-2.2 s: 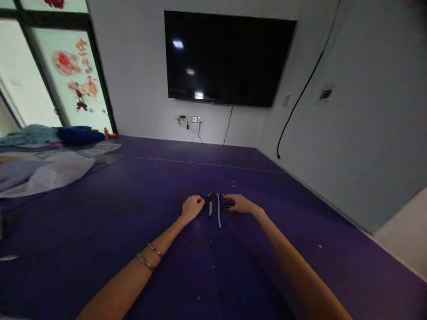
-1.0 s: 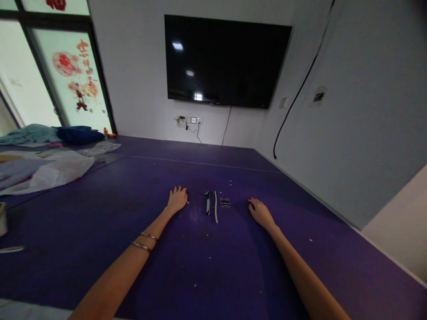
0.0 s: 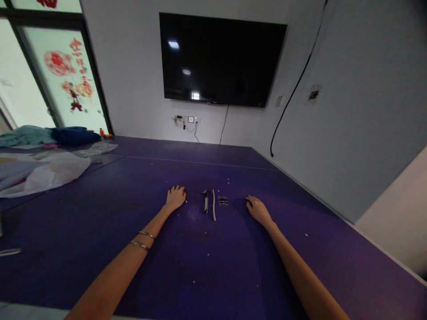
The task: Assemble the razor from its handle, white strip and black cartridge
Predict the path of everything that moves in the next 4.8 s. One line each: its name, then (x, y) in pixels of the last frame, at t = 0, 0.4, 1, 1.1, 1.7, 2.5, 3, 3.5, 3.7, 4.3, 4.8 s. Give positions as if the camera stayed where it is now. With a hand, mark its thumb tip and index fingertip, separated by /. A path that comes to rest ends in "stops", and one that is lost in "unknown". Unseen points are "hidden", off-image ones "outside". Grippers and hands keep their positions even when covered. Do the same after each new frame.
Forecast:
black and silver razor handle: (206, 203) (206, 203) (206, 205) (206, 205) (198, 192) (194, 193) (191, 194) (193, 188) (196, 186) (198, 183) (202, 185)
left hand: (183, 192)/(184, 189) (202, 194)/(199, 197) (209, 199)/(206, 198) (209, 199)/(206, 198) (200, 184)/(201, 189) unknown
right hand: (248, 203)/(245, 198) (248, 203)/(244, 199) (248, 202)/(244, 198) (248, 202)/(244, 198) (248, 203)/(245, 198) (248, 202)/(245, 198) (248, 202)/(245, 198) (248, 203)/(245, 198) (248, 203)/(245, 198) (248, 203)/(246, 196) (227, 200)/(226, 202)

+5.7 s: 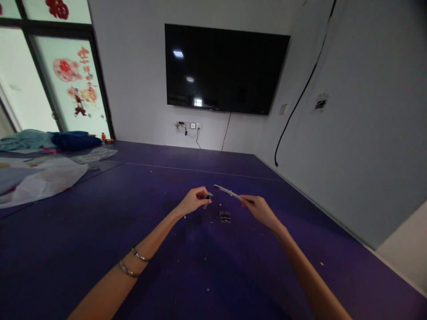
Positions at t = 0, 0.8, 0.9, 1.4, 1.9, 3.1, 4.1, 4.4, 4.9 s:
black and silver razor handle: (207, 200) (215, 201) stops
left hand: (212, 202)/(207, 199) (219, 206)/(213, 205) stops

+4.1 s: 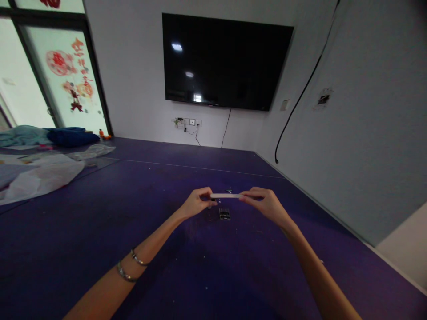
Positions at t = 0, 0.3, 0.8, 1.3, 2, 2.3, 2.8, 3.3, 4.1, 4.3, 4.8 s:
black and silver razor handle: (213, 201) (214, 201) (214, 201) (214, 201) (214, 201) (214, 201) (213, 201) (212, 202) (204, 197) (204, 196) (210, 195)
long white toothbrush-like strip: (229, 196) (229, 194) (229, 196) (228, 195) (232, 194) (232, 194) (234, 195) (237, 190) (236, 186) (226, 198) (229, 206)
left hand: (218, 204)/(212, 202) (218, 205)/(213, 202) (217, 205)/(212, 202) (218, 206)/(212, 203) (218, 205)/(213, 203) (218, 205)/(213, 203) (218, 205)/(213, 202) (218, 204)/(211, 201) (209, 187)/(211, 194) (208, 188)/(212, 193) (212, 193)/(214, 197)
right hand: (243, 197)/(239, 196) (242, 196)/(238, 195) (242, 198)/(238, 197) (242, 196)/(239, 196) (244, 197)/(241, 197) (245, 197)/(242, 197) (245, 198)/(242, 198) (248, 195)/(245, 194) (238, 195)/(236, 195) (230, 205)/(226, 207) (230, 215)/(227, 219)

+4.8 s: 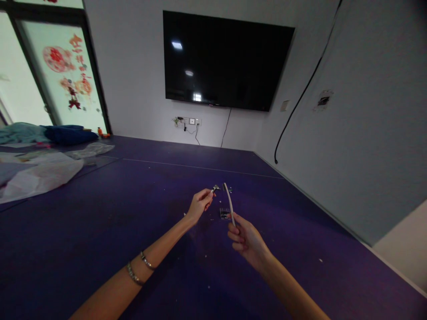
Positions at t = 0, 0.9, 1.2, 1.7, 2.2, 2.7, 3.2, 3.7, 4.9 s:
black and silver razor handle: (211, 195) (213, 196) (213, 196) (214, 197) (212, 197) (213, 197) (215, 199) (212, 196) (216, 202)
long white toothbrush-like strip: (231, 206) (228, 209) (231, 208) (226, 210) (224, 211) (226, 214) (228, 210) (244, 194) (238, 200)
left hand: (213, 193)/(215, 197) (216, 196)/(217, 199) (215, 195)/(216, 199) (217, 196)/(217, 199) (217, 197)/(216, 199) (218, 199)/(217, 200) (220, 200)/(218, 201) (218, 198)/(215, 197) (218, 200)/(222, 204)
right hand: (232, 215)/(228, 219) (230, 220)/(227, 222) (230, 220)/(228, 221) (225, 218)/(222, 221) (225, 220)/(222, 223) (227, 222)/(224, 224) (227, 221)/(224, 223) (243, 202)/(241, 213) (244, 199)/(251, 211)

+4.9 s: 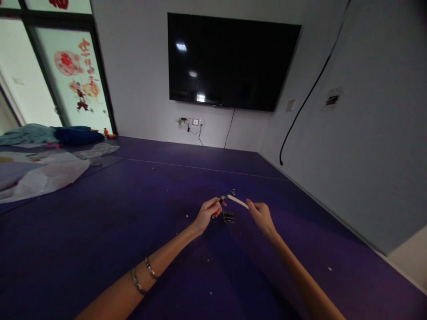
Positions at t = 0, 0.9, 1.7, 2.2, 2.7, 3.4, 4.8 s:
long white toothbrush-like strip: (242, 203) (242, 203) (246, 198) (238, 194) (239, 201) (246, 191) (223, 212)
right hand: (248, 201)/(255, 214) (248, 200)/(253, 215) (253, 198)/(258, 214) (250, 199)/(247, 203) (253, 204)/(249, 208) (254, 199)/(255, 207) (225, 218)/(222, 226)

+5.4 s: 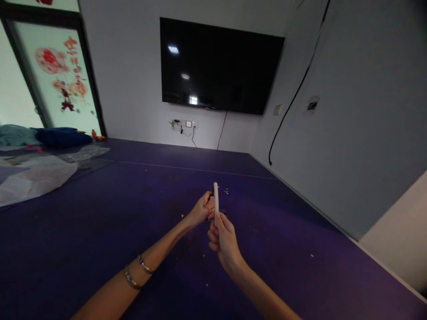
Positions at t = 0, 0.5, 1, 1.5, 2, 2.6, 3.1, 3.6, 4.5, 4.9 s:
black and silver razor handle: (211, 196) (209, 195) (210, 195) (203, 198) (203, 202) (208, 206) (207, 207) (207, 206) (210, 206) (213, 200)
long white toothbrush-like strip: (217, 204) (213, 210) (219, 199) (234, 178) (215, 193) (217, 196) (218, 198) (218, 197) (220, 196) (227, 190)
left hand: (218, 198)/(215, 201) (217, 196)/(214, 198) (216, 195)/(213, 199) (210, 192)/(208, 195) (205, 202)/(207, 201) (211, 207)/(213, 206) (210, 207)/(213, 206) (211, 207)/(212, 207) (213, 208)/(215, 208) (219, 199)/(220, 200)
right hand: (215, 214)/(212, 222) (215, 214)/(213, 222) (219, 210)/(216, 218) (232, 188)/(228, 189) (219, 193)/(222, 201) (220, 196)/(223, 203) (221, 198)/(224, 204) unknown

